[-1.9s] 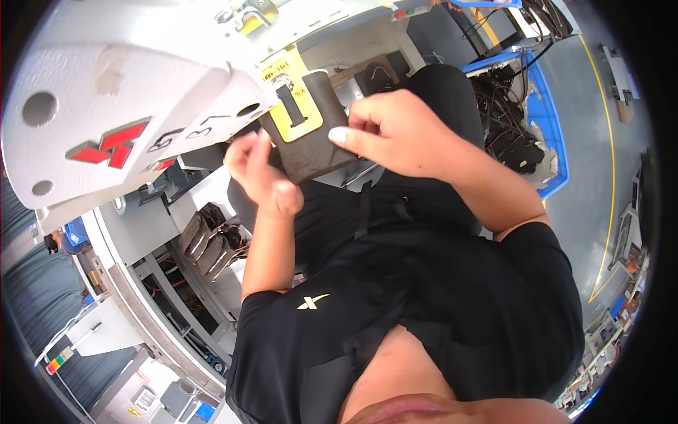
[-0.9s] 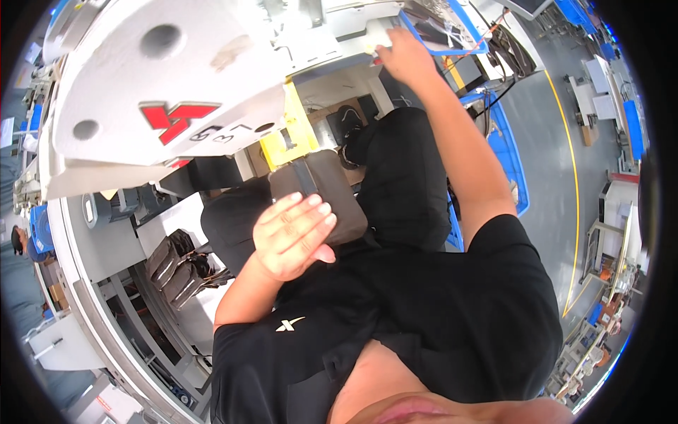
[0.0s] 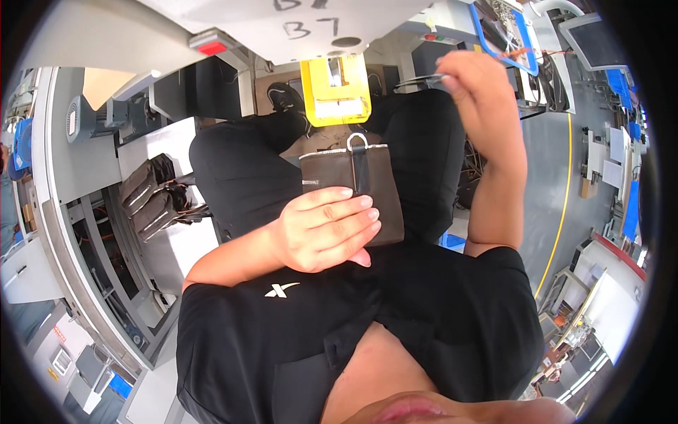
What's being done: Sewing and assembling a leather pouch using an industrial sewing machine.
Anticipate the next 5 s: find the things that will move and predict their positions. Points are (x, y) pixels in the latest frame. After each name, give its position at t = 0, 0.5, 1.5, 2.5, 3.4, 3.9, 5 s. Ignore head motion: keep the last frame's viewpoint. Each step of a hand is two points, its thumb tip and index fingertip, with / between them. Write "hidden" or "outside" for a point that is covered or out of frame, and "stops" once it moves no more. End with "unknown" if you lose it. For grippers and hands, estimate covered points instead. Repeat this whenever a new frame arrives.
brown leather zip pouch with strap: (355, 191) (356, 193) (361, 194) (357, 202) (336, 197) (260, 216) (236, 197)
thread snips on orange cord: (422, 81) (372, 121) (373, 111) (437, 41) hidden hidden hidden
left hand: (371, 263)/(371, 224) (382, 261)/(379, 227) (384, 263)/(382, 232) (375, 266)/(375, 238) (340, 199)/(327, 156) (242, 228)/(211, 217) (206, 194)/(208, 181)
right hand: (451, 75)/(445, 66) (394, 121)/(376, 107) (384, 123)/(383, 99) (440, 55)/(450, 45) (340, 203)/(345, 187) (341, 189)/(332, 179) (288, 224)/(287, 216)

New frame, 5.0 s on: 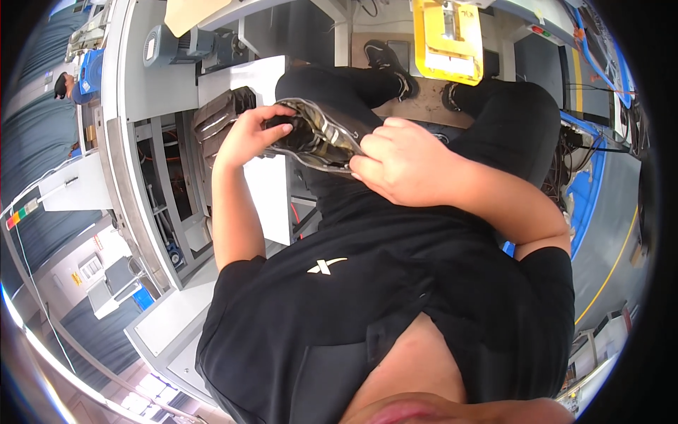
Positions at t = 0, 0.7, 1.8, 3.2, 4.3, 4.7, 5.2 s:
brown leather zip pouch with strap: (318, 138) (349, 152) (315, 138) (191, 152) (219, 142) (221, 137) (224, 134)
left hand: (286, 129)/(291, 117) (282, 150)/(305, 95) (302, 143)/(275, 106) (214, 138)/(212, 136) (237, 141)/(242, 145) (230, 142)/(234, 144) (249, 106)/(234, 101)
right hand: (366, 176)/(367, 168) (439, 212)/(430, 189) (333, 128)/(327, 97) (392, 155)/(383, 142) (449, 108)/(451, 103) (590, 57)/(592, 52) unknown

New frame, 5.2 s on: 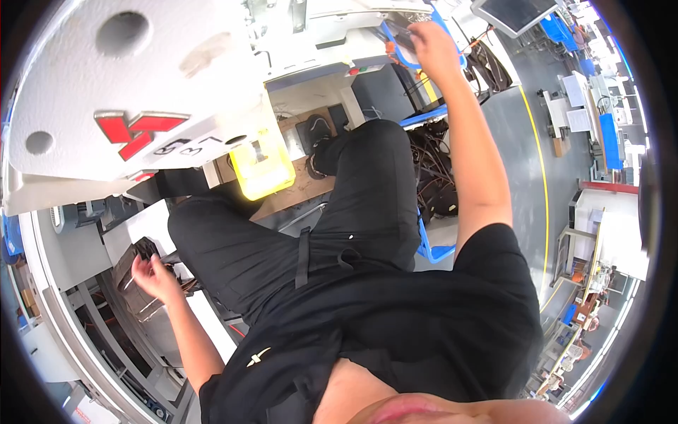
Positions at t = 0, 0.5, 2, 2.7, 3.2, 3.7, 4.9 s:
short black leather strip: (403, 37) (292, 207) (276, 242) (285, 255) (289, 246) (293, 242) hidden
left hand: (152, 259)/(139, 258) (278, 236)/(281, 223) (282, 247)/(280, 233) (281, 265)/(281, 248) (293, 270)/(287, 227) (312, 272)/(287, 229) (281, 200)/(264, 175)
right hand: (411, 39)/(408, 30) (333, 179)/(337, 166) (292, 254)/(297, 227) (294, 273)/(315, 257) (306, 255)/(321, 260) (314, 222)/(325, 248) (270, 119)/(275, 109)

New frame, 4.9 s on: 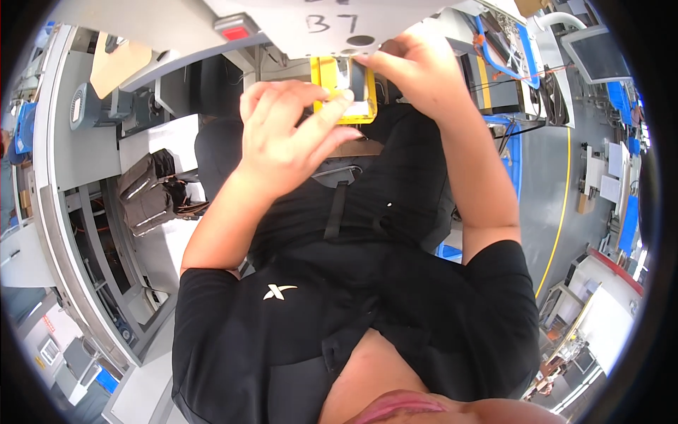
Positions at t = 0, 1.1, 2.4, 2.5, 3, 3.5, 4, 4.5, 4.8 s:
short black leather strip: hidden (348, 81) (339, 28) stops
brown leather zip pouch with strap: hidden hidden hidden hidden hidden hidden hidden (477, 161) (498, 159)
left hand: (346, 140)/(346, 105) (319, 117)/(346, 67) (317, 148)/(298, 108) (314, 145)/(299, 108) (314, 146)/(323, 97) (280, 133)/(271, 94) (247, 129)/(241, 120) (303, 150)/(304, 135) (351, 159)/(355, 140)
right hand: (364, 55)/(369, 49) (344, 41)/(334, 26) (412, 83)/(402, 81) (397, 93)/(387, 81) (364, 93)/(340, 65) (345, 132)/(320, 109) (454, 158)/(449, 161) (512, 157)/(507, 154) (586, 178)/(584, 169)

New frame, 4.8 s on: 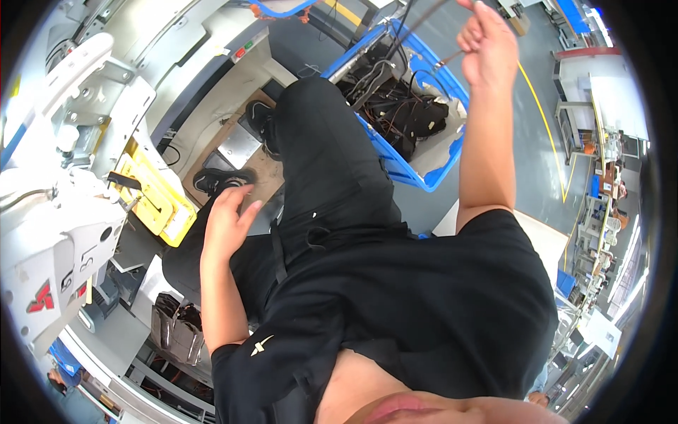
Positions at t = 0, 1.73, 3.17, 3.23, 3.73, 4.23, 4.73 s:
brown leather zip pouch with strap: (369, 85) (380, 99) (229, 245) (232, 246) (252, 238) (231, 233) (247, 225)
left hand: (258, 205)/(250, 188) (335, 140)/(331, 128) (208, 303)/(214, 213) (201, 300)/(220, 211) (239, 250)/(251, 210) (240, 254)/(233, 197) (243, 240)/(241, 188)

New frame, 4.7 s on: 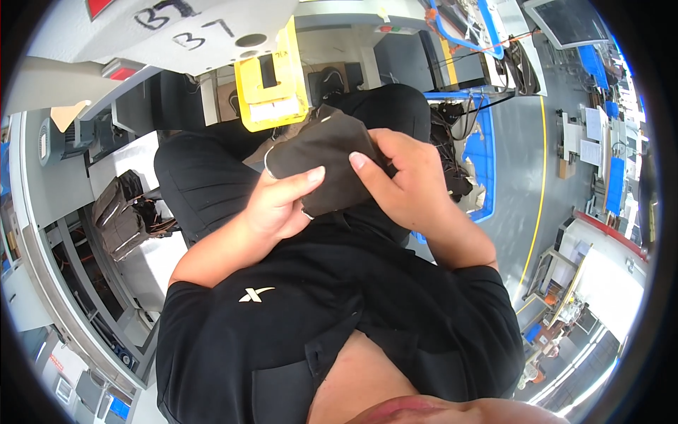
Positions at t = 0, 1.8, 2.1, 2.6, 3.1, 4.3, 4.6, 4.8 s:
brown leather zip pouch with strap: (323, 164) (363, 207) (362, 213) (348, 200) (327, 224) (321, 218) (313, 222) (307, 222)
left hand: (317, 175)/(336, 130) (345, 225)/(328, 216) (340, 227)/(313, 221) (320, 191)/(307, 191) (327, 187)/(301, 190) (323, 184)/(306, 183) (322, 185)/(301, 184) (319, 182)/(297, 180)
right hand: (355, 156)/(361, 138) (337, 186)/(348, 162) (340, 193)/(352, 169) (348, 174)/(361, 154) (327, 222)/(353, 198) (328, 216)/(335, 190) (322, 222)/(339, 193) (319, 221)/(334, 192)

